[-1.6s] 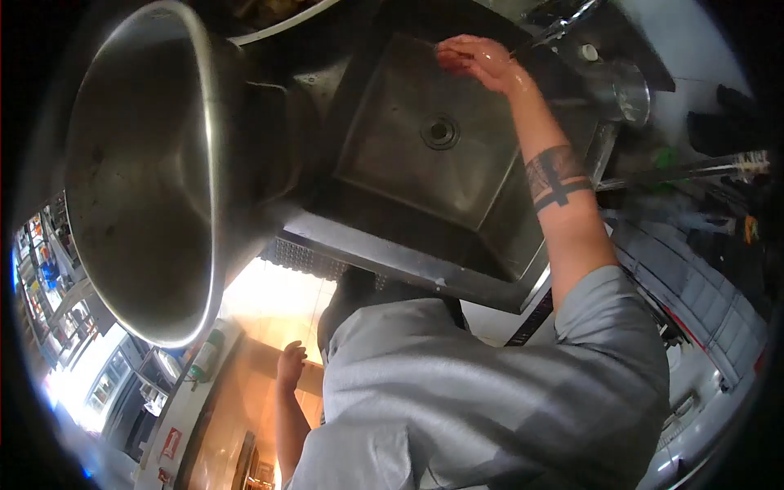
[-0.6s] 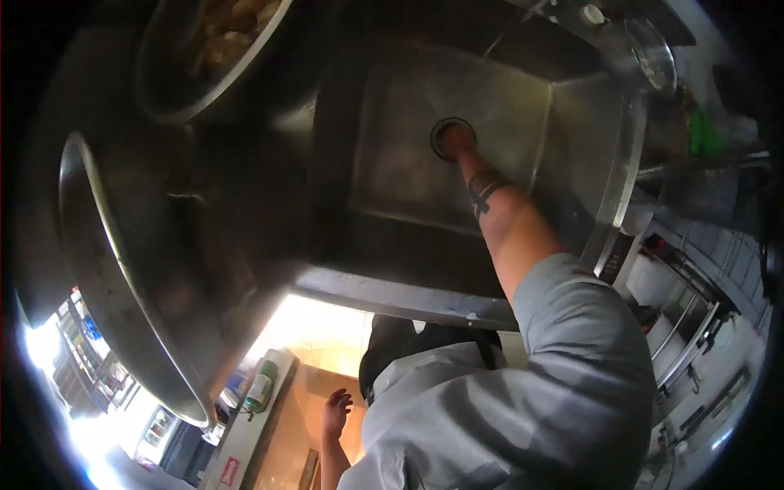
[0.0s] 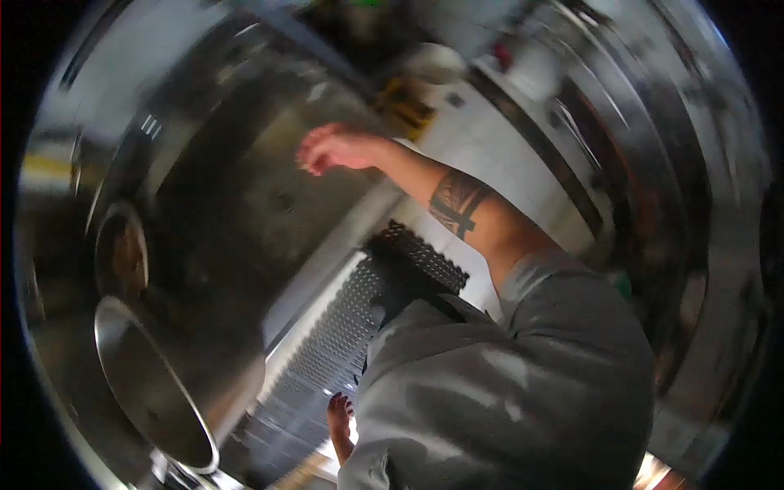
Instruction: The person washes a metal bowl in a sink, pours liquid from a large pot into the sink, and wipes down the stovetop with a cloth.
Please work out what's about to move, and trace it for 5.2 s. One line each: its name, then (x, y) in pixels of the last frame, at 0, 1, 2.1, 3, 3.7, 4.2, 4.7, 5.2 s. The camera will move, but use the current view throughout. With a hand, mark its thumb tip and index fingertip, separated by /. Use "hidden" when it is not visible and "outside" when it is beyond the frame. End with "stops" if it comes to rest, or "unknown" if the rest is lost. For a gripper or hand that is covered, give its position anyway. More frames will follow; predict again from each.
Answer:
left hand: (345, 397)/(343, 391) (326, 400)/(325, 392) (428, 409)/(424, 405) (418, 405)/(415, 402) (421, 409)/(419, 407) (391, 429)/(390, 425) (387, 461)/(388, 456) outside
right hand: (311, 161)/(308, 160) (468, 187)/(461, 185) (188, 166)/(189, 168) (201, 174)/(203, 176) (190, 90)/(192, 91) (296, 191)/(297, 190) (344, 323)/(347, 314) (229, 488)/(229, 484)

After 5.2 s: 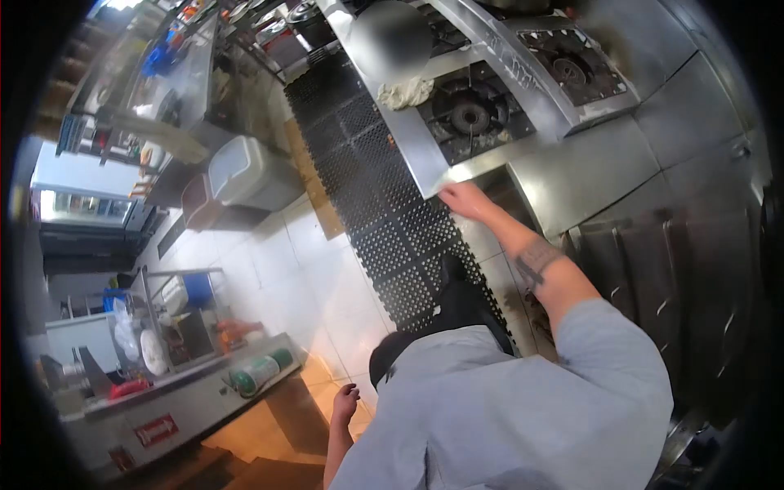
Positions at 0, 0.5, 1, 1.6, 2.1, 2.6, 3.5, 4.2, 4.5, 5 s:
white cleaning cloth: (404, 93) (412, 86) (444, 58) (460, 28) (533, 121) (466, 160) (457, 2) (483, 36) (535, 102) (552, 146)
left hand: (358, 390)/(357, 386) (333, 257)/(335, 257) (315, 160)/(318, 163) (303, 171)/(307, 174) (308, 178)/(313, 179) (300, 228)/(304, 228) (321, 165)/(326, 168) (328, 156)/(334, 160) (323, 176)/(329, 179) (288, 196)/(294, 197)
right hand: (443, 197)/(447, 197) (399, 91)/(392, 81) (441, 59)/(440, 51) (459, 27)/(461, 27) (536, 117)/(539, 117) (468, 161)/(470, 164) outside (479, 43)/(485, 43) (530, 105)/(536, 106) (553, 125)/(563, 139)

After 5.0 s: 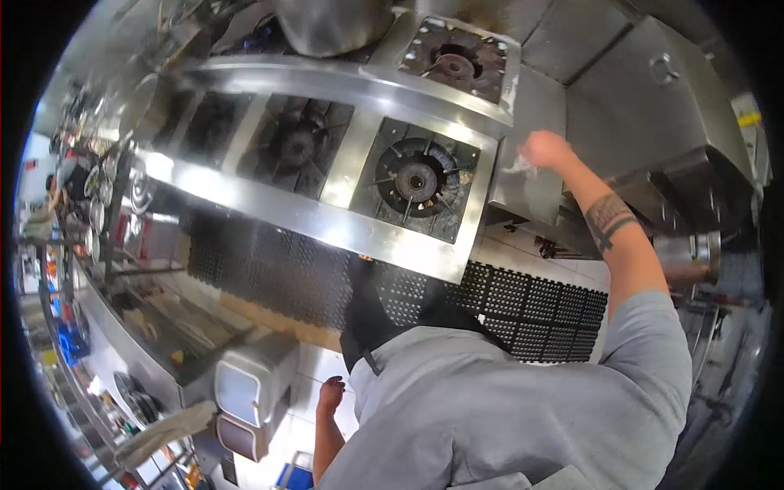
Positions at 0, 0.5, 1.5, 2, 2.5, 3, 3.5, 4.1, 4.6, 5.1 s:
white cleaning cloth: (522, 164) (414, 234) (500, 134) (442, 37) (404, 13) (458, 23) (433, 11) (484, 36) (496, 44) (497, 107)
left hand: (340, 380)/(341, 375) (317, 230)/(320, 224) (337, 195)/(331, 192) (363, 133)/(360, 132) (365, 132)/(362, 130) stops
right hand: (521, 152)/(533, 156) (423, 229)/(416, 211) (528, 136)/(527, 121) (456, 47)/(455, 30) (407, 29)/(403, 21) (476, 31)/(478, 31) (417, 15)/(413, 9) (492, 29)/(503, 37) (510, 60)/(516, 64) (504, 129)/(507, 141)

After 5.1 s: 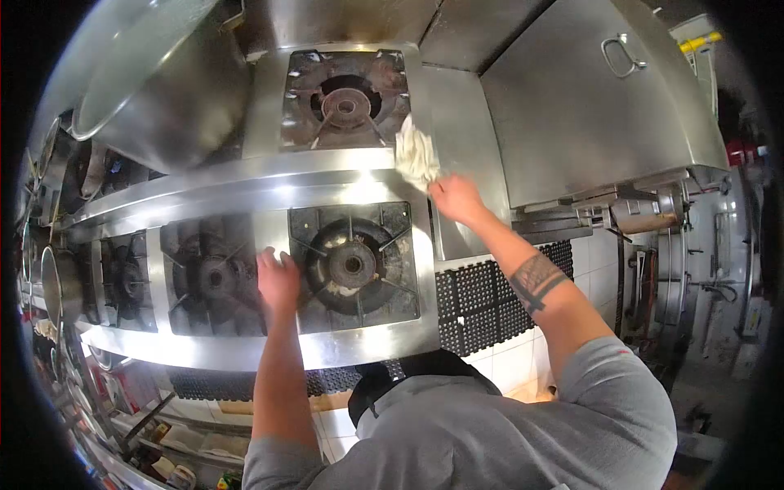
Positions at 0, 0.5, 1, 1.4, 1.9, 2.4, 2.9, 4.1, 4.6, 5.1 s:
white cleaning cloth: (416, 156) (460, 133) (422, 66) (432, 153) (267, 27) (303, 42) (404, 62) (274, 88) (363, 149) (460, 24)
right hand: (434, 185)/(440, 195) (467, 115)/(466, 109) (416, 55)/(422, 54) (430, 141)/(437, 131) (275, 43)/(261, 40) (313, 46)/(312, 46) (426, 76)/(419, 70) (267, 88)/(267, 82) (378, 178)/(359, 159) (493, 13)/(491, 4)

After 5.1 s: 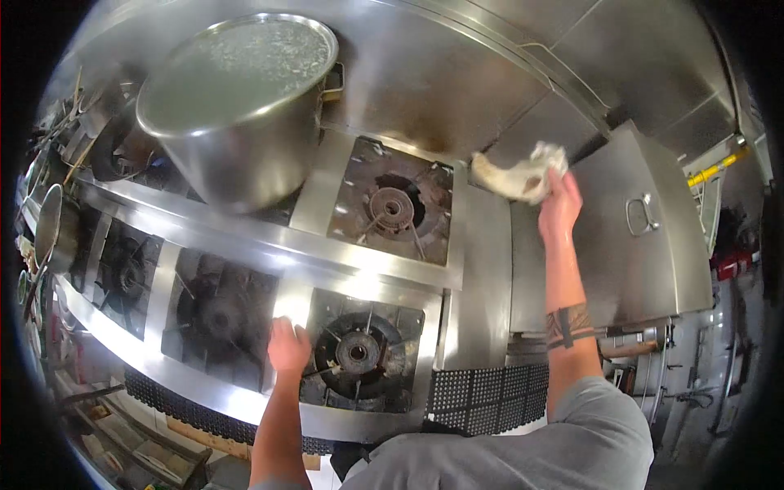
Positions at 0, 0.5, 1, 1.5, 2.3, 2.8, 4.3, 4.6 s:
white cleaning cloth: (522, 174) (473, 60) (496, 110) (455, 139) (414, 143) (514, 169) (407, 433) (344, 348)
left hand: (298, 328)/(290, 320) (300, 322)/(294, 316) (300, 323)/(292, 315) (299, 322)/(292, 314) (298, 321)/(293, 315) (300, 329)/(292, 320) (404, 444)/(402, 428) (364, 352)/(336, 345)
right hand: (552, 173)/(552, 160) (438, 51)/(457, 35) (496, 128)/(492, 110) (469, 152)/(458, 135) (442, 151)/(420, 145) (508, 184)/(508, 180) (504, 483)/(501, 483) (511, 475)/(507, 474)

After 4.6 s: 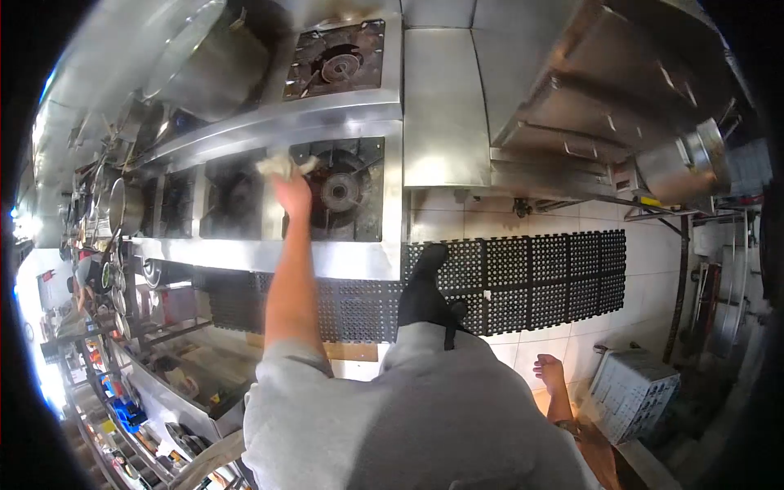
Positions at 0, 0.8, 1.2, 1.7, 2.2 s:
white cleaning cloth: (285, 167) (390, 225) (396, 181) (374, 242) (426, 78)
left hand: (301, 166)/(283, 168) (394, 241)/(394, 227) (404, 212)/(407, 198) (382, 262)/(383, 249) (447, 83)/(425, 72)
right hand: (541, 357)/(537, 357) (546, 306)/(540, 313) (556, 324)/(550, 324) (554, 340)/(549, 342) (560, 316)/(555, 317)

